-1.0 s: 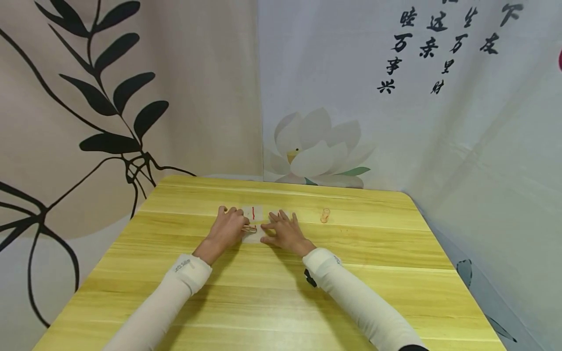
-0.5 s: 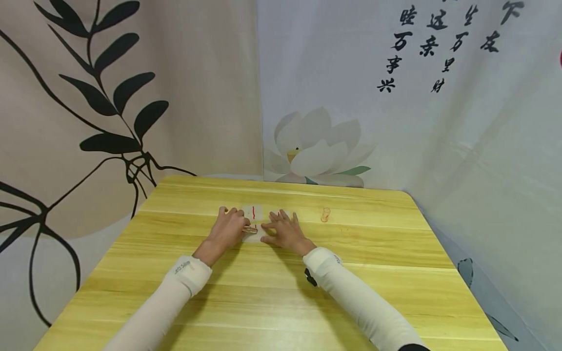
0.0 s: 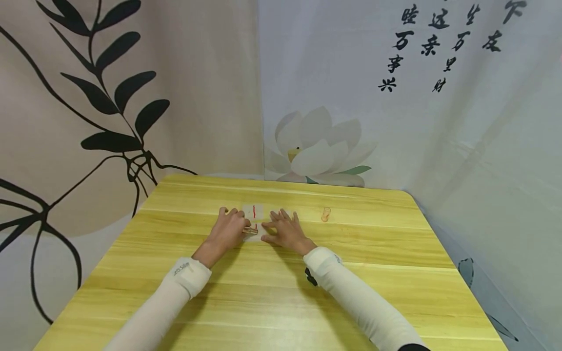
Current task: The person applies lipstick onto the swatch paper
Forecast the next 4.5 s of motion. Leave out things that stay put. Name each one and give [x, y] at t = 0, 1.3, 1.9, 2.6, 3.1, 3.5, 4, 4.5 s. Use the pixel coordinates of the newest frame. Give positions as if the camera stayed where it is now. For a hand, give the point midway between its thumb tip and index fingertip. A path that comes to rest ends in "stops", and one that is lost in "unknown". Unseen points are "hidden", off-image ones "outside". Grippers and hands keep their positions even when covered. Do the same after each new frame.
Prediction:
gold and red lipstick tube: [250, 230] [249, 234] [246, 225] [252, 202] [266, 197] [271, 198] stops
left hand: [243, 231] [243, 236] [239, 227] [246, 207] [259, 203] [265, 205] stops

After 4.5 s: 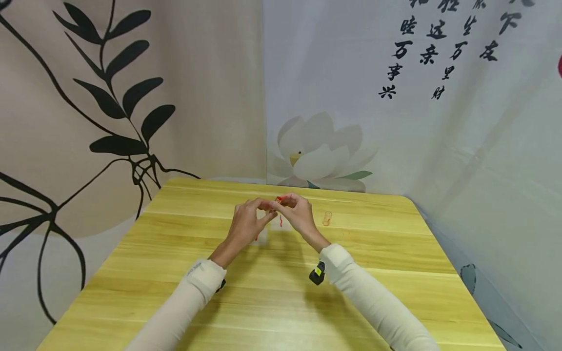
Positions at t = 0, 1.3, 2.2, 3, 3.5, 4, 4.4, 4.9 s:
gold and red lipstick tube: [275, 203] [272, 207] [272, 212] [270, 215] [269, 217] [271, 214] [276, 212] [277, 216]
clear orange lipstick cap: [327, 218] [327, 218] [327, 218] [327, 217] [326, 217] [317, 212] [301, 203] [287, 199]
left hand: [269, 210] [268, 214] [269, 216] [266, 220] [265, 221] [267, 219] [270, 217] [273, 221]
right hand: [269, 202] [268, 205] [270, 208] [324, 220] [322, 220] [309, 214] [295, 204] [284, 198]

